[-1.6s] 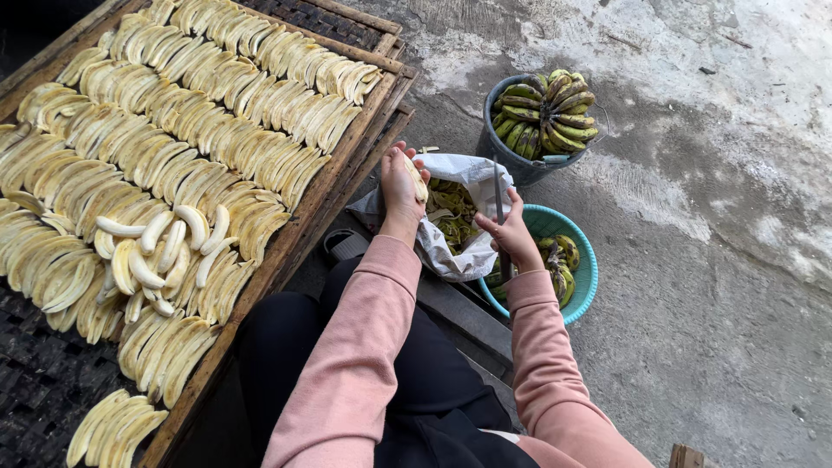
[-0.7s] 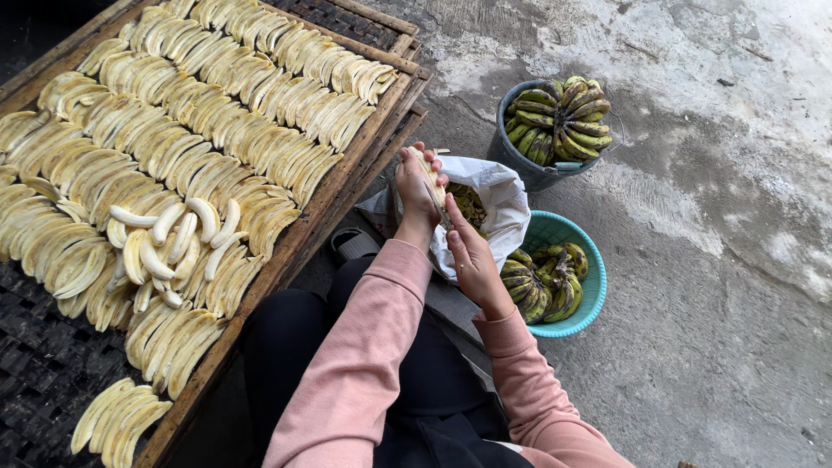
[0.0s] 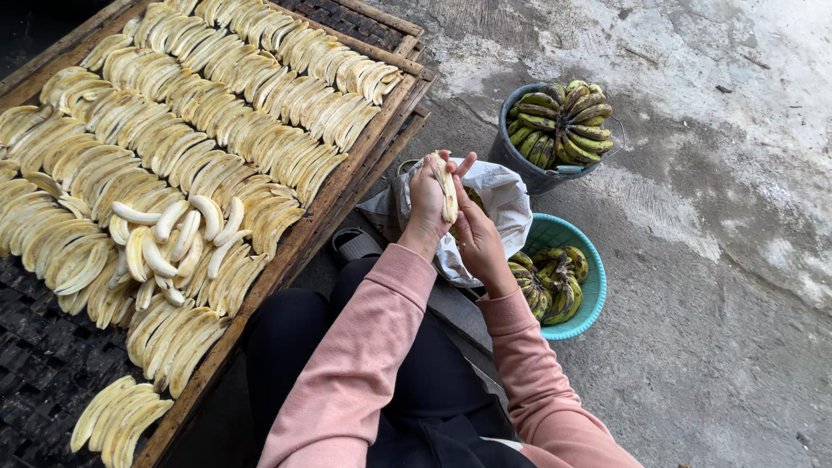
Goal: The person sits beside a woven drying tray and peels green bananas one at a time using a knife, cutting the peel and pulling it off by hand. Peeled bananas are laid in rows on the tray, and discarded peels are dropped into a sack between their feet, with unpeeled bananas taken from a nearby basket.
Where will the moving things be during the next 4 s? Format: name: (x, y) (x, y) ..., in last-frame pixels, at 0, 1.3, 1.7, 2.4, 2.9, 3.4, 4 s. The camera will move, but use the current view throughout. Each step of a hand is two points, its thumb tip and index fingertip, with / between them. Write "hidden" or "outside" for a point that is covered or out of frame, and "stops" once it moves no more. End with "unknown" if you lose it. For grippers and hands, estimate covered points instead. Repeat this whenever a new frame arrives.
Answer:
kitchen knife: (454, 221) (605, 297) (582, 279) (572, 253) (574, 255) (543, 237) (480, 201)
peeled banana: (445, 187) (253, 140) (261, 151) (275, 173) stops
small banana: hidden hidden hidden hidden hidden (503, 221) (468, 180)
left hand: (428, 155)/(445, 156) (247, 146)/(229, 119) (243, 165)/(219, 128) (428, 149)/(421, 121) (503, 176)/(499, 154) (513, 226)/(506, 215) (465, 180)/(471, 169)
right hand: (456, 212)/(455, 180) (581, 288)/(589, 289) (567, 283)/(583, 278) (564, 261)/(583, 260) (563, 266)/(579, 264) (495, 243)/(509, 230) (489, 217)/(500, 178)

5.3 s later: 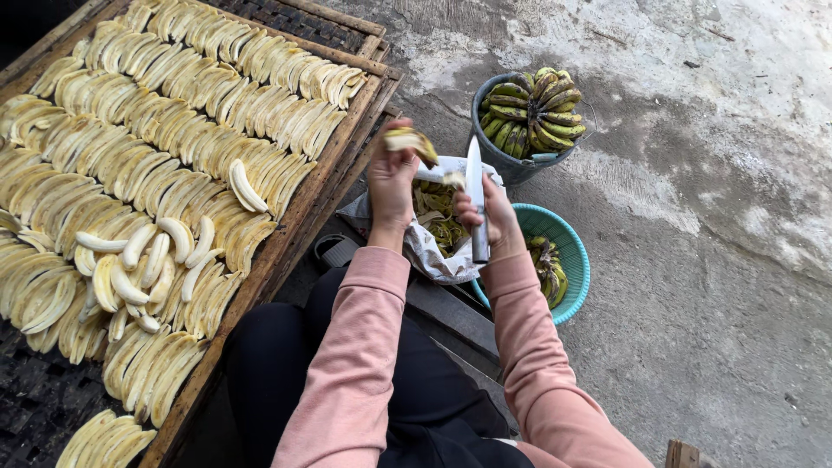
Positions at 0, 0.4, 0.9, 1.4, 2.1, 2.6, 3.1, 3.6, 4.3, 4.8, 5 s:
kitchen knife: (476, 192) (461, 187) (439, 189) (475, 181) (481, 165) (482, 161) (484, 157) (451, 160) (434, 213) (415, 210) (412, 207)
small banana: (411, 143) (408, 157) (420, 147) (431, 172) (441, 170) (413, 165) (438, 179) (427, 163) (401, 178) (392, 172) (393, 172)
left hand: (413, 148)/(403, 126) (409, 154)/(402, 145) (412, 150)/(424, 132) (438, 165)/(447, 156) (432, 160)/(446, 163) (398, 153)/(410, 141) (416, 156)/(437, 155) (433, 156)/(440, 144) (375, 149)/(393, 138) (355, 146)/(377, 135) (357, 145)/(380, 139)
right hand: (483, 169)/(460, 178) (462, 191)/(464, 161) (449, 203)/(437, 175) (470, 159)/(478, 142) (466, 162)/(456, 166) (481, 161)/(479, 168) (461, 154)/(460, 157) (439, 169)/(443, 162) (441, 224)/(440, 188) (424, 227)/(417, 195) (425, 224)/(418, 192)

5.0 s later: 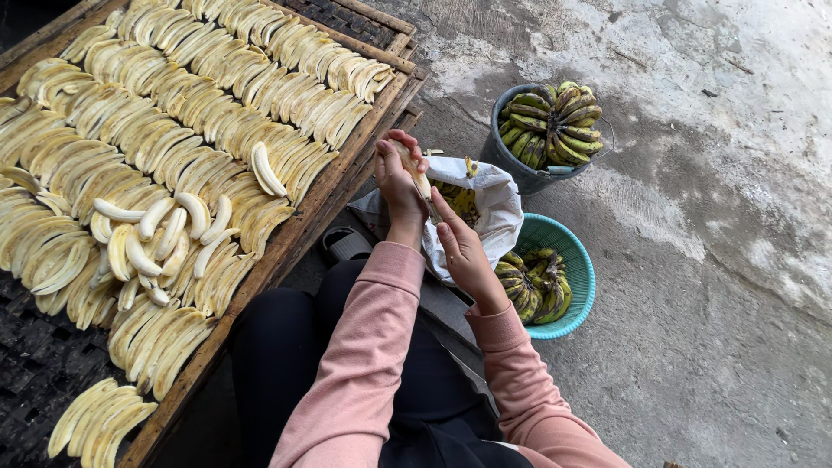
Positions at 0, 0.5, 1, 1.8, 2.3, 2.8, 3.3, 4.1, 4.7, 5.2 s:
kitchen knife: (428, 205) (457, 185) (484, 167) (485, 211) (600, 317) (533, 276) (564, 270) (474, 170) (500, 183) (484, 220)
small banana: (412, 169) (432, 178) (423, 177) (159, 201) (222, 165) (211, 158) (239, 168) stops
small banana: hidden hidden hidden hidden hidden hidden (526, 243) (480, 175) (480, 178) (424, 148)
left hand: (379, 139)/(401, 135) (408, 145)/(431, 143) (439, 149)/(441, 143) (171, 210)/(139, 192) (227, 161)/(208, 150) (210, 151)/(201, 144) (481, 240)/(466, 242) (471, 183)/(479, 162) (471, 175)/(483, 160) (422, 141)/(418, 133)
right hand: (438, 224)/(434, 192) (445, 203)/(441, 174) (469, 168)/(481, 131) (476, 222)/(483, 215) (587, 298)/(587, 300) (544, 293)/(541, 276) (524, 268)/(539, 259) (478, 188)/(499, 161) (518, 161)/(486, 168) (490, 205)/(494, 196)

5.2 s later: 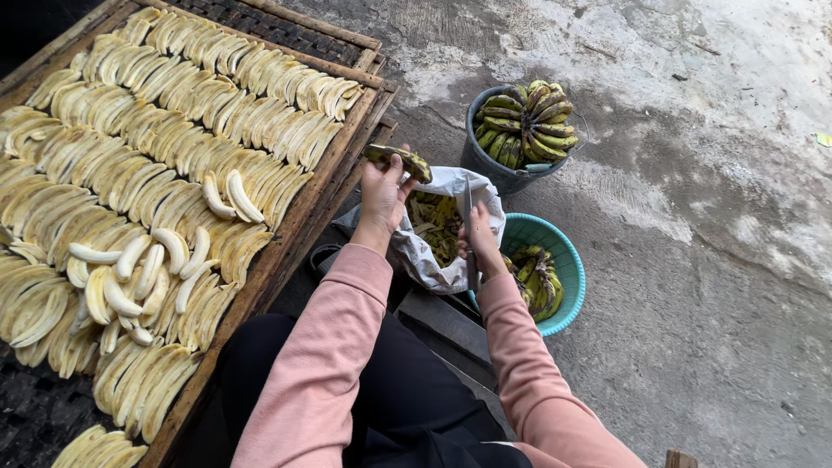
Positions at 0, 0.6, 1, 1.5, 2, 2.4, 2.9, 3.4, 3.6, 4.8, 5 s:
kitchen knife: (469, 224) (433, 192) (480, 215) (479, 200) (477, 182) (489, 188) (453, 209) (408, 221) (406, 222) (454, 191) (496, 184)
small banana: (400, 160) (416, 164) (442, 197) (434, 185) (446, 182) (444, 192) (405, 188) (394, 192) (393, 192) (410, 189) (346, 185)
left hand: (397, 153)/(394, 145) (414, 161)/(421, 157) (439, 185)/(453, 182) (423, 174)/(438, 174) (439, 175)/(440, 173) (432, 179)/(443, 183) (380, 154)/(387, 148) (370, 158)/(393, 154) (370, 156)/(391, 155) (424, 167)/(425, 166) (358, 170)/(355, 169)
right hand: (473, 208)/(477, 199) (442, 211)/(438, 181) (478, 173)/(469, 166) (451, 179)/(446, 185) (466, 181)/(457, 185) (469, 191)/(469, 172) (442, 204)/(436, 191) (420, 242)/(414, 207) (418, 244)/(413, 209) (433, 191)/(445, 148) (493, 198)/(517, 163)

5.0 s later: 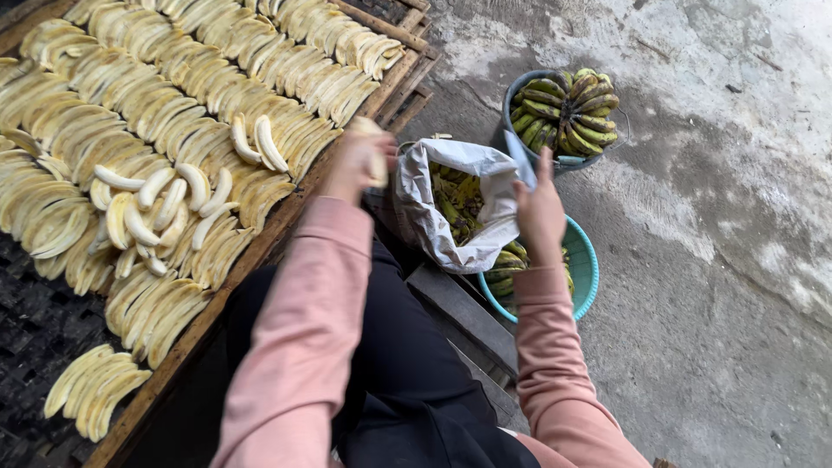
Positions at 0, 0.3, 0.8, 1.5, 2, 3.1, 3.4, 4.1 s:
kitchen knife: (525, 172) (580, 261) (553, 282) (497, 198) (490, 170) (503, 183) (506, 170) (494, 168)
small banana: (373, 149) (199, 123) (207, 131) (220, 144) stops
small banana: hidden hidden (561, 282) (506, 229) (496, 166) (448, 146) (467, 152) (467, 149)
left hand: (386, 136)/(384, 135) (214, 130)/(159, 102) (243, 92)/(227, 81) (506, 203)/(504, 201) (485, 176)/(489, 150) (451, 140)/(436, 129) (458, 150)/(464, 142) (466, 153)/(471, 154)
right hand: (519, 185)/(550, 152) (569, 259)/(589, 260) (544, 291)/(569, 290) (504, 233)/(530, 215) (492, 189)/(514, 159) (476, 180)/(490, 158) (497, 167)/(498, 164) (478, 164)/(481, 159)

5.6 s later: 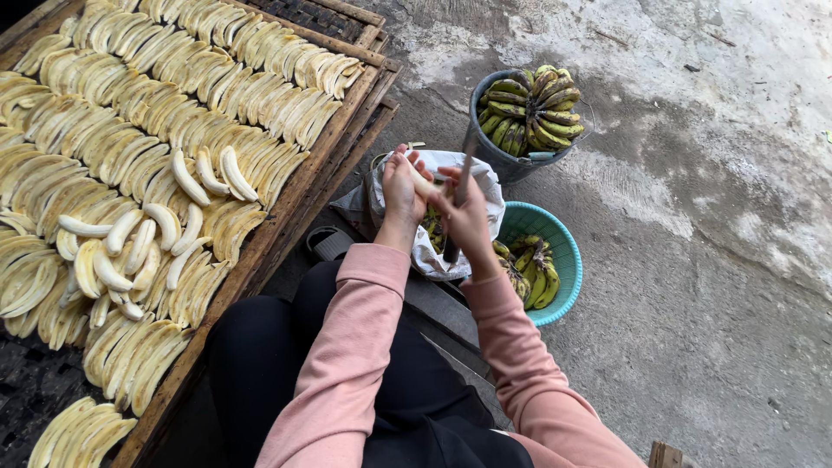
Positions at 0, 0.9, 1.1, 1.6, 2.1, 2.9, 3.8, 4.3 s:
kitchen knife: (462, 192) (418, 209) (422, 211) (473, 200) (512, 191) (550, 269) (490, 215) (448, 165)
small banana: (417, 179) (405, 174) (413, 177) (426, 184) (351, 163) (180, 183) stops
small green banana: hidden hidden hidden hidden hidden hidden (449, 201) (453, 169)
left hand: (396, 146)/(408, 141) (382, 135)/(400, 136) (391, 142)/(408, 143) (412, 147)/(436, 143) (370, 133)/(363, 123) (345, 107)/(331, 83) (457, 189)/(451, 183) (447, 172)/(437, 158)
right hand: (437, 189)/(448, 166) (423, 220)/(421, 183) (426, 206)/(423, 173) (433, 185)/(433, 151) (508, 204)/(535, 178) (532, 281)/(559, 272) (475, 236)/(494, 198) (453, 186)/(467, 155)

